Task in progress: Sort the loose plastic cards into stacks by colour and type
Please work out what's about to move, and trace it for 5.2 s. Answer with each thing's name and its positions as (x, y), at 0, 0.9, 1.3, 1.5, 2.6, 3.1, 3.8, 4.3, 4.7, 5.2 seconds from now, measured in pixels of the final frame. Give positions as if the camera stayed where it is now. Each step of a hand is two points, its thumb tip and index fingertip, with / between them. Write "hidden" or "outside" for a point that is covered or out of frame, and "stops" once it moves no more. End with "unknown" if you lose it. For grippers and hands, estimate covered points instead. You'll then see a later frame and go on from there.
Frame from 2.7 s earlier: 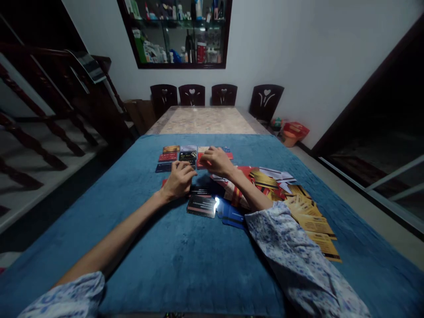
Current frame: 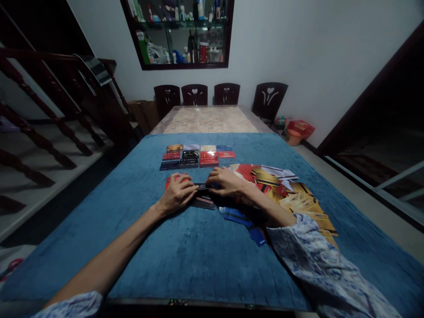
black card with pale lettering: (202, 187) (199, 183) (199, 182) (199, 181) (196, 176) (191, 166) (188, 160) stops
left hand: (195, 191)/(199, 190) (187, 188)/(198, 178) (186, 188)/(197, 177) (186, 186)/(196, 174) (185, 185)/(191, 171) (181, 173)/(187, 161) (180, 166)/(185, 157) (181, 167)/(186, 159) stops
right hand: (210, 191)/(205, 187) (211, 181)/(202, 177) (209, 181)/(200, 175) (209, 181)/(200, 173) (204, 184)/(201, 169) (200, 173)/(197, 161) (197, 165)/(194, 156) (197, 166)/(194, 158) stops

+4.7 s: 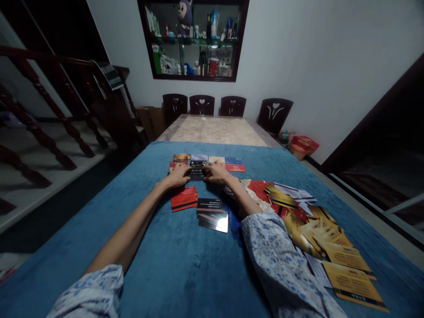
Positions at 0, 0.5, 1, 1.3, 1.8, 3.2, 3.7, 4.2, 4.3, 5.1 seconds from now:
left hand: (188, 179)/(193, 170) (187, 179)/(194, 172) (187, 179)/(193, 172) (187, 179)/(194, 173) (190, 175)/(193, 174) (179, 208)/(182, 199) (177, 206)/(179, 202) (172, 200)/(178, 200) (171, 199)/(178, 199) (169, 196)/(179, 187)
right hand: (205, 179)/(202, 170) (204, 179)/(200, 171) (204, 180)/(199, 171) (204, 180)/(199, 171) (202, 177)/(199, 171) (189, 207)/(189, 200) (190, 205)/(188, 200) (188, 195)/(187, 196) (188, 192)/(188, 195) (193, 189)/(185, 185)

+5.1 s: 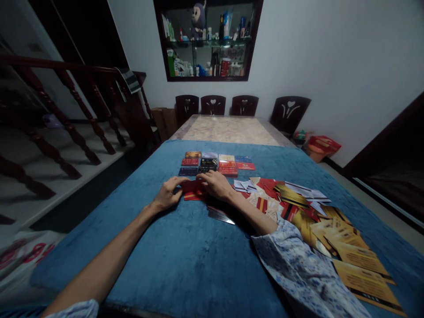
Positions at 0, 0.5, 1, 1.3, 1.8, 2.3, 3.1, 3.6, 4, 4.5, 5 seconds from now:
red card with black stripe: (191, 186) (192, 186) (192, 185) (192, 185) (193, 183) (201, 180) (223, 166) (227, 166) stops
left hand: (181, 189)/(190, 181) (183, 191)/(189, 181) (183, 190)/(188, 179) (185, 192)/(188, 179) (185, 191)/(190, 177) (194, 187)/(198, 174) (217, 173)/(220, 163) (220, 174)/(223, 167) (220, 174)/(223, 169) (220, 175)/(222, 169) (221, 175)/(223, 172)
right hand: (203, 184)/(196, 179) (203, 187)/(194, 178) (201, 188)/(193, 178) (202, 189)/(194, 176) (202, 187)/(197, 175) (212, 184)/(207, 171) (233, 173)/(229, 165) (235, 174)/(231, 164) (235, 174)/(232, 166) (233, 174)/(233, 171) (232, 174)/(232, 171)

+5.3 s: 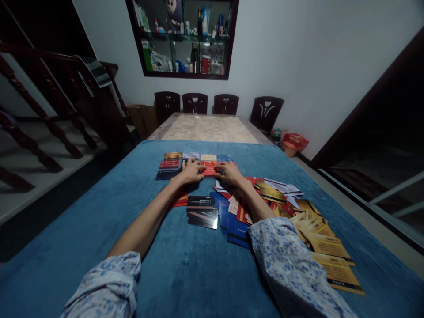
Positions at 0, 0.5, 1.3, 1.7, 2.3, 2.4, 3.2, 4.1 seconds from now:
left hand: (203, 177)/(207, 172) (202, 177)/(207, 171) (202, 172)/(207, 169) (200, 180)/(205, 181) (195, 197)/(201, 199) (195, 200)/(200, 201) (197, 209)/(202, 204) (195, 195)/(202, 193)
right hand: (214, 174)/(215, 172) (215, 175)/(215, 173) (219, 171)/(218, 173) (215, 176)/(209, 175) (210, 184)/(203, 184) (209, 187)/(203, 187) (207, 213)/(205, 203) (213, 193)/(209, 195)

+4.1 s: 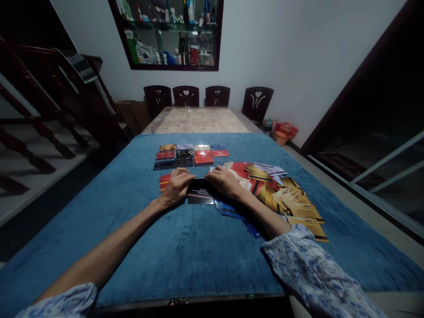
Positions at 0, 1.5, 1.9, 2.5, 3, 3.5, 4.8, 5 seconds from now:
black card with pale lettering: (199, 183) (198, 174) (197, 172) (190, 165) (183, 158) stops
left hand: (191, 180)/(196, 179) (187, 179)/(194, 168) (189, 180)/(192, 166) (182, 173)/(185, 161) (177, 166)/(181, 156) (177, 166)/(181, 156) (176, 168)/(181, 160) (177, 168)/(181, 161)
right hand: (207, 178)/(204, 181) (208, 179)/(200, 165) (206, 178)/(198, 163) (198, 171)/(195, 159) (191, 165)/(188, 154) (190, 164)/(187, 156) (191, 167)/(187, 160) (190, 167)/(186, 160)

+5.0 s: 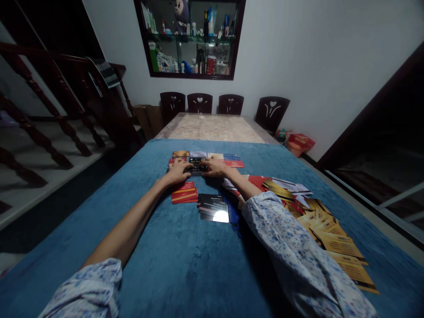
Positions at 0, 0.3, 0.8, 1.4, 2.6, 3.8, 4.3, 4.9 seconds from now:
red card with gold stripe: (184, 192) (184, 192) (184, 192) (184, 192) (180, 192) (178, 183) (179, 182) (179, 179)
left hand: (189, 175)/(194, 168) (190, 175)/(194, 169) (186, 172)/(190, 171) (172, 185)/(176, 185) (175, 194)/(178, 192) (170, 185)/(174, 178) (168, 185)/(174, 179) (169, 184)/(176, 175)
right hand: (203, 175)/(199, 167) (202, 176)/(199, 168) (202, 173)/(198, 170) (195, 177)/(193, 180) (189, 193)/(189, 191) (193, 181)/(186, 177) (193, 186)/(186, 178) (194, 185)/(185, 175)

